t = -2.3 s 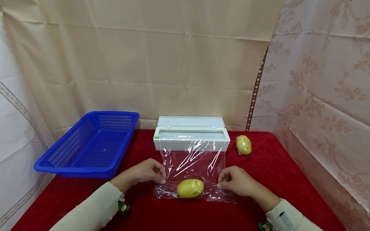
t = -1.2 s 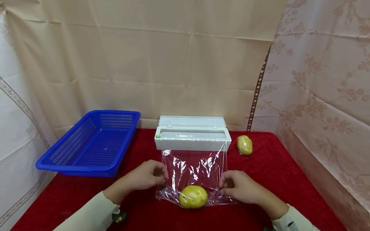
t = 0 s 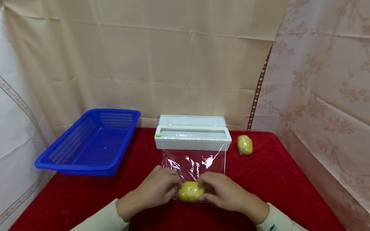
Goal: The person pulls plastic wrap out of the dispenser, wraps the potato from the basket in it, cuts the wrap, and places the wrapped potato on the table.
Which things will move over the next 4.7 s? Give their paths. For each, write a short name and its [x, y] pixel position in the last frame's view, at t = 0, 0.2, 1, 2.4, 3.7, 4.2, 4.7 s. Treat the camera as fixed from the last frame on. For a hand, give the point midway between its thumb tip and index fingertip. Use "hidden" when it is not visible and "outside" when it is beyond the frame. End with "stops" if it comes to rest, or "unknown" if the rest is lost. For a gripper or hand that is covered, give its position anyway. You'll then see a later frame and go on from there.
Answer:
yellow potato: [191, 192] [193, 190] [194, 182] [193, 173] [193, 174] [189, 175] [189, 175]
clear plastic wrap sheet: [194, 170] [194, 169] [196, 164] [195, 160] [193, 160] [192, 162] [180, 158]
left hand: [180, 188] [182, 191] [184, 182] [183, 168] [179, 167] [173, 158] [161, 136]
right hand: [199, 194] [199, 187] [199, 184] [200, 169] [204, 170] [204, 168] [194, 154]

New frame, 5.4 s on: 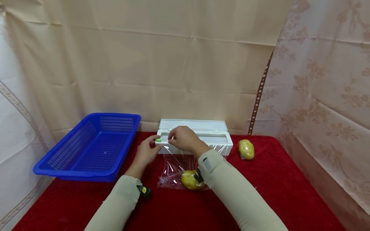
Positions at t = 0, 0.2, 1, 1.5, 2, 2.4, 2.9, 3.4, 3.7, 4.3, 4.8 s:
green slide cutter tab: [158, 140] [158, 140] [159, 140] [161, 140] [162, 140] [164, 140] [164, 140] [170, 141] [172, 141] [180, 141] [186, 141]
right hand: [169, 141] [164, 140] [160, 140] [163, 141] [164, 141] [165, 140] [162, 140] [168, 140] [171, 141] [178, 141] [185, 141]

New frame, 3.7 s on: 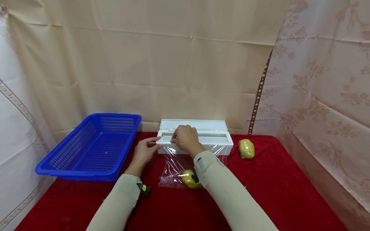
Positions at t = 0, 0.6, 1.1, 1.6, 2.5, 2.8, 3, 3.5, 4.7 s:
green slide cutter tab: [173, 141] [180, 141] [187, 141] [193, 141] [196, 141] [198, 141] [206, 141] [214, 142] [225, 142]
right hand: [171, 140] [179, 140] [185, 141] [192, 141] [196, 141] [199, 141] [206, 141] [215, 142] [226, 142]

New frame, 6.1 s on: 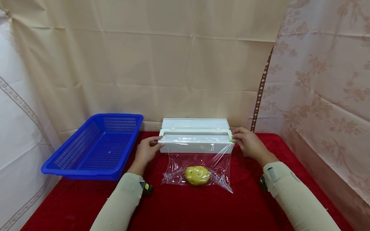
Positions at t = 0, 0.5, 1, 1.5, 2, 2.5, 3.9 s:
left hand: [163, 140] [167, 140] [165, 140] [165, 140] [165, 140] [165, 139] [165, 150]
right hand: [233, 140] [231, 140] [231, 138] [231, 138] [229, 145] [231, 143] [225, 148]

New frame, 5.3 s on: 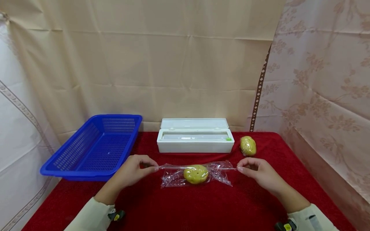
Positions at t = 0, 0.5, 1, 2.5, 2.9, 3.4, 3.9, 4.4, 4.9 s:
clear plastic wrap sheet: [197, 173] [197, 175] [197, 175] [201, 177] [199, 181] [198, 181] [197, 180] [195, 181] [195, 181]
left hand: [158, 168] [160, 182] [162, 171] [193, 185] [192, 179] [190, 179] [190, 177] [190, 184] [190, 185]
right hand: [238, 168] [238, 181] [235, 172] [202, 172] [203, 177] [202, 174] [204, 174] [203, 184] [199, 186]

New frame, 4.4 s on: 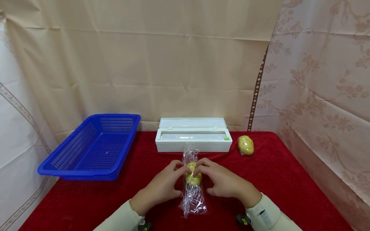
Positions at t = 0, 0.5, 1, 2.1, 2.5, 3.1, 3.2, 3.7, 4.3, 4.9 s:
yellow potato: [193, 174] [193, 174] [193, 174] [191, 176] [192, 180] stops
clear plastic wrap sheet: [193, 180] [193, 180] [191, 175] [190, 169] [191, 173] stops
left hand: [188, 183] [188, 184] [190, 186] [188, 172] [187, 174] [188, 175] [188, 175] [191, 178] [188, 178] [189, 182]
right hand: [201, 183] [197, 185] [197, 182] [195, 172] [197, 174] [198, 176] [198, 176] [196, 179] [196, 179] [194, 182]

